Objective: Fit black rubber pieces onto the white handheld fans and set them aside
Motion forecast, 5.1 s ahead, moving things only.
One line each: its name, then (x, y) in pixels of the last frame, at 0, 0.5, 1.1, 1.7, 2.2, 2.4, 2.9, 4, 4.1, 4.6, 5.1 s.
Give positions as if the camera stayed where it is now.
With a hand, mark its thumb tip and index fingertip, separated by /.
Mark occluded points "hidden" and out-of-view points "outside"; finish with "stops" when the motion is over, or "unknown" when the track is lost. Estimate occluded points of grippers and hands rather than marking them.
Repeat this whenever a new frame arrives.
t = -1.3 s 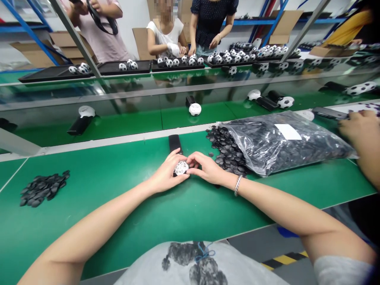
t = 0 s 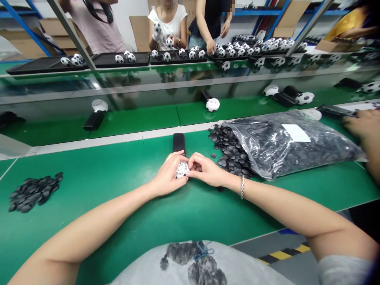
white handheld fan with black handle: (181, 163) (182, 158) (182, 160) (180, 159) (181, 158) (183, 154) (184, 107) (205, 113) stops
white handheld fan with black handle: (211, 103) (211, 103) (211, 103) (211, 103) (211, 103) (211, 103) hidden (179, 164) (179, 166) (182, 171) (182, 171)
left hand: (185, 178)/(190, 164) (178, 174)/(183, 156) (175, 173)/(184, 157) (185, 171)/(184, 156) (182, 167)/(184, 157) (182, 160)/(184, 150) (185, 120)/(177, 107) (175, 174)/(170, 159) (176, 174)/(172, 160) (180, 180)/(179, 158) (187, 178)/(185, 152)
right hand: (187, 172)/(191, 169) (216, 157)/(212, 158) (190, 166)/(187, 165) (185, 168)/(183, 168) (181, 168)/(184, 160) (188, 148)/(188, 140) unknown

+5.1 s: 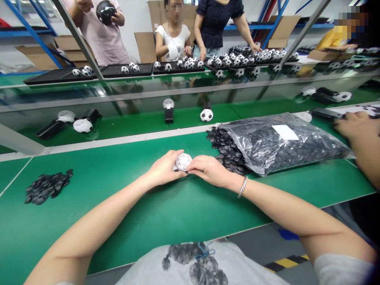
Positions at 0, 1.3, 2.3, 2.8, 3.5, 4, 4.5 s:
white handheld fan with black handle: (181, 163) (183, 158) (177, 159) (176, 158) (176, 157) stops
left hand: (187, 174)/(184, 151) (183, 170)/(183, 151) (173, 169)/(187, 153) (187, 170)/(187, 154) (187, 172)/(187, 155) (182, 175)/(185, 157) (179, 177)/(186, 157)
right hand: (189, 173)/(187, 173) (205, 149)/(205, 152) (194, 167)/(191, 167) (187, 167)/(190, 166) (196, 150)/(198, 151) (215, 148)/(211, 144) (212, 148)/(212, 147)

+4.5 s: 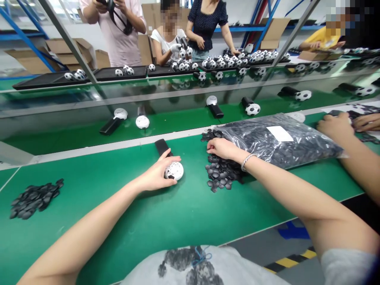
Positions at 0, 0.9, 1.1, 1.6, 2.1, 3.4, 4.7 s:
white handheld fan with black handle: (171, 165) (173, 165) (172, 164) (174, 164) (173, 164) (168, 164) (138, 120)
white handheld fan with black handle: (142, 120) (142, 120) (142, 120) (142, 120) (142, 120) (142, 120) (197, 109)
left hand: (175, 183)/(181, 162) (181, 184)/(183, 165) (184, 180)/(184, 166) (180, 180)/(183, 161) (180, 179)/(182, 161) (164, 179)/(171, 161) (144, 124)/(138, 119)
right hand: (208, 152)/(208, 151) (183, 175)/(183, 176) (180, 174)/(180, 174) (179, 178)/(179, 160) (179, 175)/(178, 160) (181, 171)/(180, 171) (194, 119)/(198, 107)

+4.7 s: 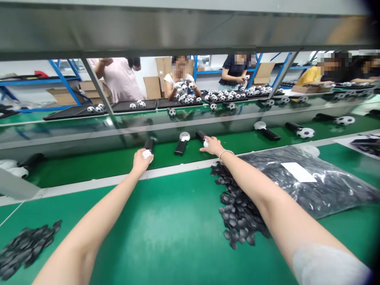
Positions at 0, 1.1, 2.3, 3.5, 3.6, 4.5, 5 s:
white handheld fan with black handle: (147, 151) (194, 155) stops
white handheld fan with black handle: (204, 141) (174, 196) (185, 215) stops
left hand: (153, 156)/(147, 150) (172, 209)/(167, 190) (182, 222)/(185, 193) (192, 222)/(187, 194) stops
right hand: (201, 150)/(205, 138) (228, 205)/(223, 200) (209, 212)/(202, 211) (192, 219)/(188, 222) (192, 218)/(190, 220) (198, 218)/(194, 216) (196, 220)/(191, 220)

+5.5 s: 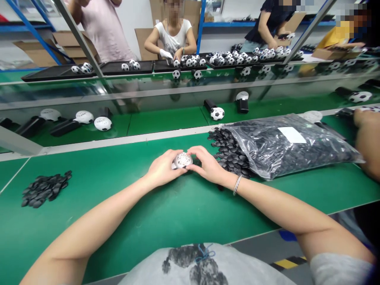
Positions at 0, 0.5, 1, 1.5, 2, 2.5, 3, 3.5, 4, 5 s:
left hand: (186, 170)/(184, 152) (178, 170)/(186, 153) (171, 167)/(187, 155) (190, 174)/(185, 155) (188, 171)/(187, 157) (183, 176)/(191, 155) (182, 177)/(194, 159) (190, 176)/(193, 159) (188, 174)/(194, 157) (174, 172)/(186, 157)
right hand: (187, 167)/(186, 157) (204, 160)/(202, 158) (201, 164)/(197, 162) (190, 170)/(189, 169) (186, 170)/(186, 160) (207, 161)/(204, 159) (202, 165)/(198, 165) (191, 171)/(188, 172) (189, 171)/(186, 165) (201, 159)/(198, 158)

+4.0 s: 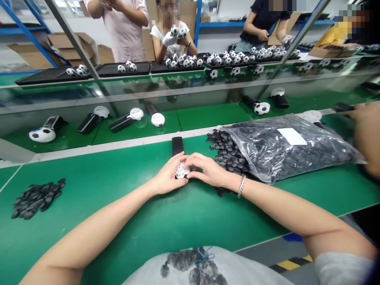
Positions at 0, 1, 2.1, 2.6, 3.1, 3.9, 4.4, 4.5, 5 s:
white handheld fan with black handle: (180, 164) (179, 168) (175, 154) (211, 90) (227, 106) stops
white handheld fan with black handle: (130, 118) (130, 118) (130, 118) (166, 110) (168, 142) (175, 164) stops
left hand: (187, 179)/(192, 161) (172, 178)/(184, 162) (176, 161)/(174, 143) (163, 120)/(154, 113) (158, 154)/(154, 145) (172, 171)/(172, 161) (182, 174)/(179, 150) (182, 172)/(179, 150) (180, 170)/(179, 152)
right hand: (188, 176)/(184, 170) (199, 163)/(197, 162) (196, 163)/(191, 149) (205, 109)/(211, 108) (215, 153)/(212, 147) (204, 163)/(199, 163) (183, 170)/(183, 170) (183, 170)/(183, 170) (181, 169)/(182, 158)

